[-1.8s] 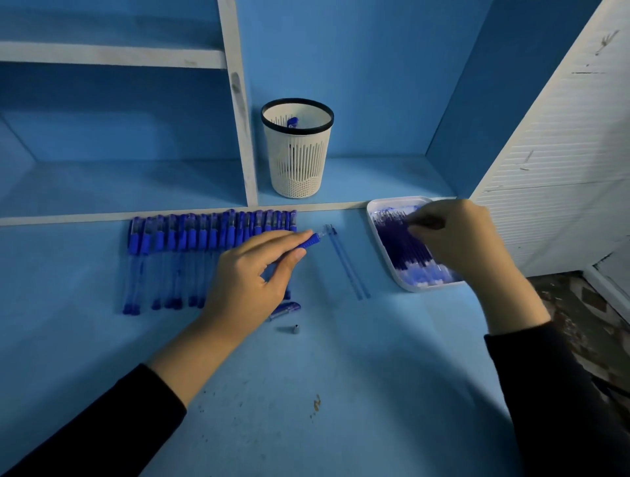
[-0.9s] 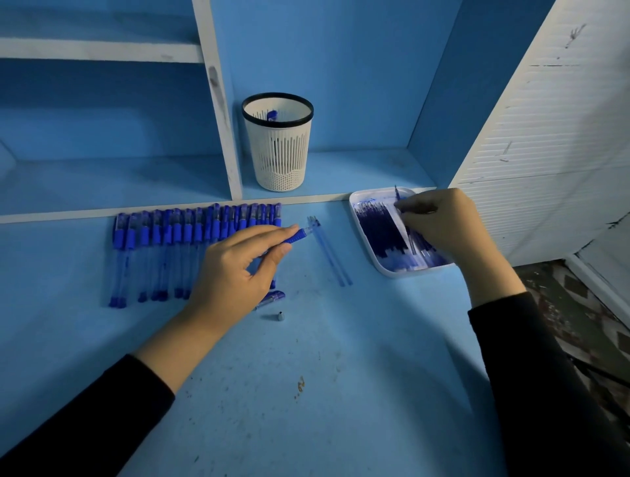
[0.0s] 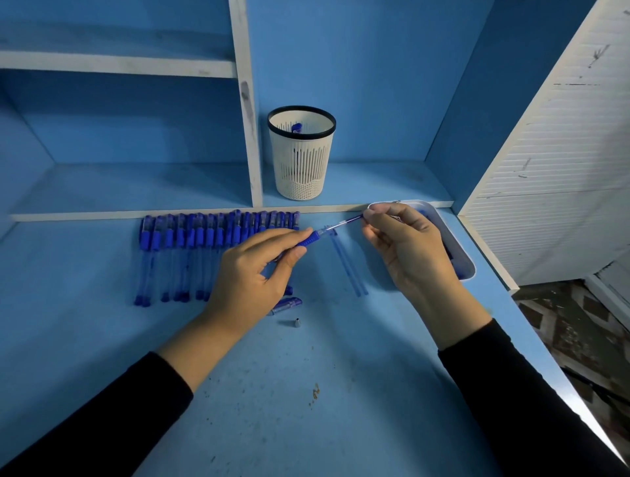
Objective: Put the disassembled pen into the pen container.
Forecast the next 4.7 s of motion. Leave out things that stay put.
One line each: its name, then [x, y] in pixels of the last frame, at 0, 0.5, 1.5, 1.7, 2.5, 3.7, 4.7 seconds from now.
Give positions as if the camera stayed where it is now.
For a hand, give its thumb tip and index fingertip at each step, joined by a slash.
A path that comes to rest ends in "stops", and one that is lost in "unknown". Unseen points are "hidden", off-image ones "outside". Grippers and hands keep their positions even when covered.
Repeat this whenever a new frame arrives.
clear pen barrel with blue grip: [292, 246] [287, 251] [230, 297] [223, 303] [228, 307] [237, 315] [237, 317]
small metal pen tip: [296, 322] [296, 322] [296, 322] [296, 322] [289, 290] [289, 304] [282, 310]
blue ink refill: [360, 216] [334, 223] [242, 292] [231, 301] [231, 306] hidden hidden
left hand: [298, 246]/[302, 226] [292, 248]/[296, 228] [245, 295]/[248, 272] [238, 302]/[244, 283] [247, 306]/[254, 288] [257, 314]/[262, 297] [257, 317]/[260, 303]
right hand: [366, 215]/[372, 211] [333, 233]/[330, 221] [316, 281]/[309, 268] [312, 311]/[305, 302] [298, 297]/[295, 289] [286, 311]/[289, 298] [284, 314]/[287, 305]

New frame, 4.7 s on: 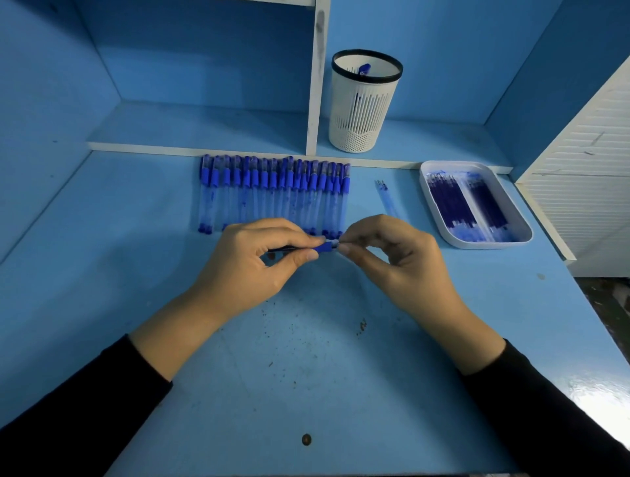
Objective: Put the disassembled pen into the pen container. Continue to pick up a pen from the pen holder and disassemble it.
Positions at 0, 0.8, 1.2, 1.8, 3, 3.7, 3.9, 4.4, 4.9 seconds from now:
clear pen barrel with blue grip: [295, 249] [284, 235] [282, 234] [282, 234] [319, 215] [400, 45] [376, 79] [379, 76] [379, 76]
blue pen cap: hidden [332, 247] [344, 235] [350, 232] [374, 204] [425, 19] [385, 54] [381, 70] [381, 70]
small metal pen tip: [340, 245] [331, 228] [329, 225] [331, 226] hidden hidden hidden hidden hidden
left hand: [313, 250]/[317, 238] [303, 237]/[305, 220] [299, 234]/[303, 218] [301, 236]/[305, 221] [331, 217]/[336, 197] [310, 189]/[309, 169] [309, 188]/[309, 167] [311, 179]/[311, 168] [308, 209]/[308, 181]
right hand: [341, 249]/[344, 241] [346, 250]/[344, 239] [354, 245]/[352, 236] [364, 224]/[358, 224] [378, 210]/[384, 187] [432, 22]/[431, 2] [387, 55]/[385, 41] [364, 162]/[366, 153] [356, 208]/[344, 194]

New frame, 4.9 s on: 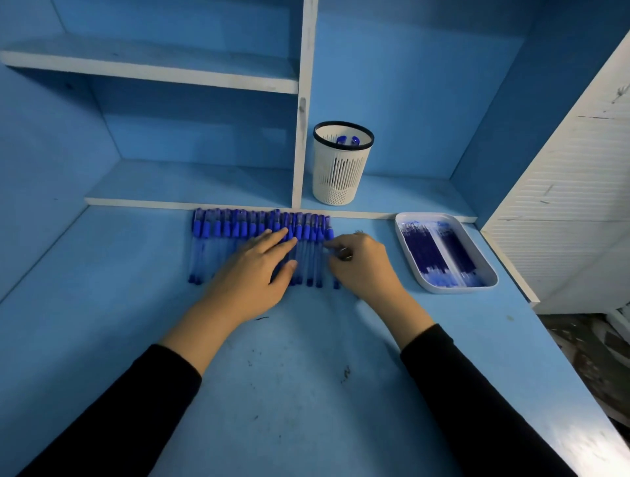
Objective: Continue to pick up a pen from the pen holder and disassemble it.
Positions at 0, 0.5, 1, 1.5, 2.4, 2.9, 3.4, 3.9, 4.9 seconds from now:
clear pen barrel with blue grip: [333, 251] [348, 256] [318, 266] [296, 290] [286, 301] [280, 279] [270, 278] [282, 296] [283, 296]
blue pen cap: [328, 223] [335, 231] [313, 216] [322, 274] [317, 287] [351, 267] [311, 302] [317, 307] [317, 307]
small metal pen tip: hidden hidden hidden hidden hidden [309, 250] [310, 262] [320, 289] [326, 287]
left hand: [293, 259]/[294, 232] [292, 244]/[291, 226] [313, 240]/[310, 211] [305, 294]/[311, 273] [303, 297]/[323, 279] [289, 275]/[301, 245] [290, 278]/[293, 257] [302, 297]/[306, 277] [300, 295]/[307, 281]
right hand: [338, 257]/[327, 244] [352, 256]/[348, 248] [322, 281]/[322, 262] [332, 268]/[335, 244] [330, 278]/[335, 278] [359, 258]/[363, 252] [323, 311]/[322, 304] [322, 290]/[324, 291] [318, 295]/[324, 284]

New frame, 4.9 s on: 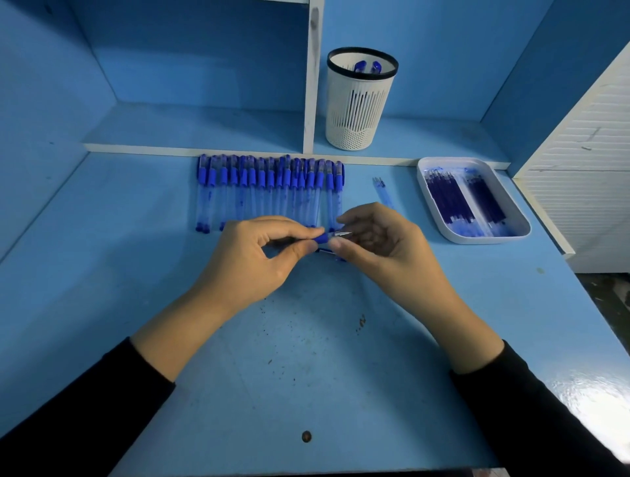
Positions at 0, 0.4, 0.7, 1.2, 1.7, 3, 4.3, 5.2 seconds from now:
clear pen barrel with blue grip: [295, 241] [294, 240] [292, 239] [284, 234] [286, 237] [312, 211] [341, 192] [342, 194]
small metal pen tip: [342, 233] [340, 234] [346, 231] [351, 241] [346, 248] stops
empty clear pen refill: hidden hidden hidden [292, 231] [294, 235] [424, 185] [403, 207] [403, 207]
left hand: [313, 242]/[320, 227] [311, 243]/[316, 229] [310, 242]/[315, 230] [301, 233]/[306, 218] [305, 237]/[310, 223] [327, 210]/[332, 191] [351, 191]/[353, 174] [351, 192]/[355, 176]
right hand: [333, 241]/[339, 230] [336, 241]/[338, 237] [344, 237]/[343, 231] [353, 245]/[356, 241] [358, 249]/[353, 234] [425, 169]/[422, 152] [476, 202]/[466, 196] [480, 199]/[465, 191]

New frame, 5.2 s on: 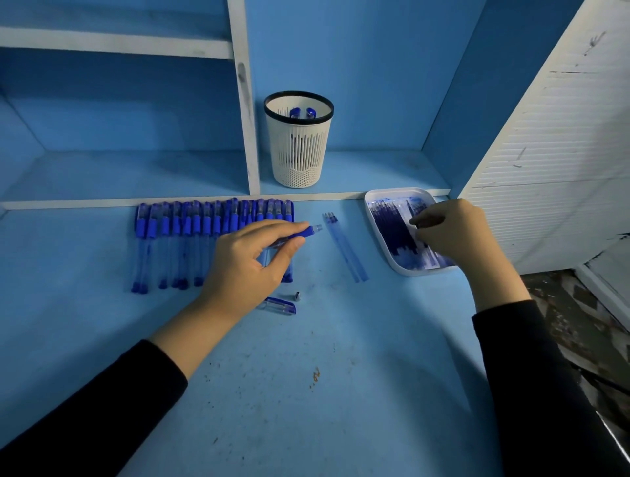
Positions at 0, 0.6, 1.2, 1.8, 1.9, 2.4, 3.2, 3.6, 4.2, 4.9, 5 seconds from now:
clear pen barrel with blue grip: [287, 240] [284, 234] [281, 234] [275, 241] [271, 248] [237, 278] [223, 285] [228, 290] [226, 289] [231, 297] [233, 296]
small metal pen tip: [296, 295] [296, 295] [296, 295] [296, 295] [296, 295] [296, 295] [283, 269] [276, 278] [276, 278] [275, 285] [275, 284]
blue ink refill: [417, 228] [358, 205] [350, 206] [322, 222] [306, 233] [251, 274] [226, 284] hidden hidden hidden hidden
left hand: [296, 237]/[298, 221] [293, 232]/[294, 215] [292, 233]/[293, 214] [287, 237]/[285, 222] [284, 242]/[282, 227] [253, 275]/[254, 256] [243, 284]/[246, 265] [249, 287]/[253, 270] [248, 286]/[250, 270] [252, 291]/[255, 276] [251, 290]/[255, 275]
right hand: [424, 229]/[411, 221] [357, 206]/[365, 200] [354, 207]/[363, 199] [319, 226]/[329, 214] [323, 231]/[320, 222] [290, 273]/[291, 259] [294, 276]/[291, 265] [285, 284]/[281, 276] [280, 286]/[281, 273] [276, 290]/[276, 286] [277, 286]/[277, 286]

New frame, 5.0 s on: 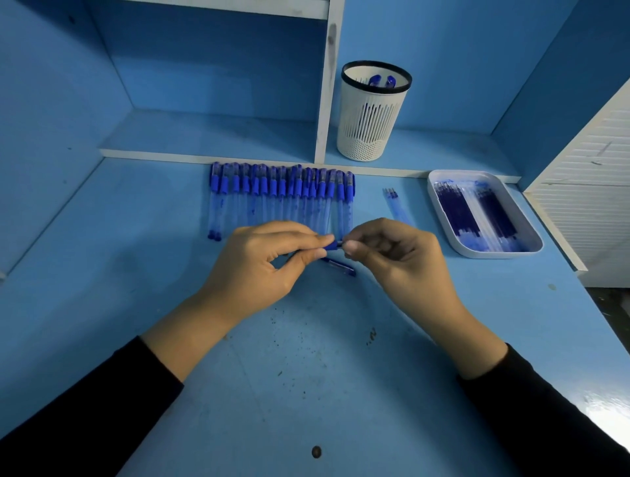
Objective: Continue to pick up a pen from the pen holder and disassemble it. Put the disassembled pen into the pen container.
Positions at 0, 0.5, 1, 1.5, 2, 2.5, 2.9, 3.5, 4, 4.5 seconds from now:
clear pen barrel with blue grip: [302, 250] [287, 236] [289, 239] [303, 250] [313, 231] [468, 113] [414, 57] [396, 85] stops
blue pen cap: [341, 266] [338, 263] [352, 239] [344, 245] [358, 213] [537, 105] [444, 19] [398, 80] stops
small metal pen tip: [344, 243] [331, 229] [332, 234] hidden hidden hidden hidden hidden hidden hidden
capped blue pen: [350, 208] [350, 208] [350, 208] [350, 208] [350, 208] [350, 208] [350, 208] [350, 208] [356, 209] [373, 210]
left hand: [320, 246]/[325, 233] [303, 236]/[309, 220] [307, 240]/[315, 225] [320, 247]/[328, 235] [325, 233]/[330, 210] [305, 189]/[303, 169] [306, 192]/[301, 166] [306, 187]/[304, 165] [320, 218]/[321, 191] [323, 209]/[324, 185]
right hand: [345, 246]/[345, 245] [343, 276]/[344, 262] [365, 234]/[357, 234] [353, 238]/[345, 238] [361, 218]/[370, 201] [533, 113]/[556, 105] [449, 31]/[451, 17] [398, 141]/[395, 134] [362, 219]/[350, 207] [377, 219]/[374, 208]

